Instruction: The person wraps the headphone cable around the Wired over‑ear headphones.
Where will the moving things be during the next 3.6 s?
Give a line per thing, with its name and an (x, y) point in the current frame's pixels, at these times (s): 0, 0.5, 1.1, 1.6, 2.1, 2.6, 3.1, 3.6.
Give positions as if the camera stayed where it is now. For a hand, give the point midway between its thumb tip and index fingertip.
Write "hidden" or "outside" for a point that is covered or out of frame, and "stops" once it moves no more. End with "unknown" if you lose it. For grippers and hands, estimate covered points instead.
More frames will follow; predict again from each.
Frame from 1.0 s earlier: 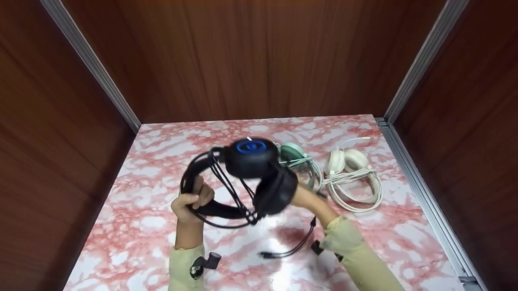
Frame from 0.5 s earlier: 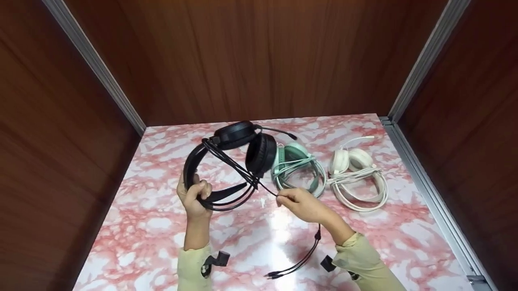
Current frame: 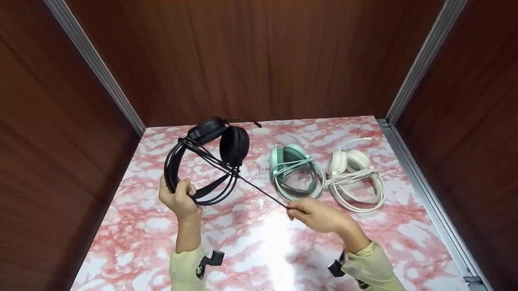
black over-ear headphones with cable: (207, 160) (204, 169) (253, 228) (264, 223) (246, 188) (245, 186) (245, 190) hidden
left hand: (190, 176) (190, 174) (235, 214) (228, 208) (216, 197) (224, 198) (237, 210) unknown
right hand: (295, 213) (322, 195) (304, 144) unknown

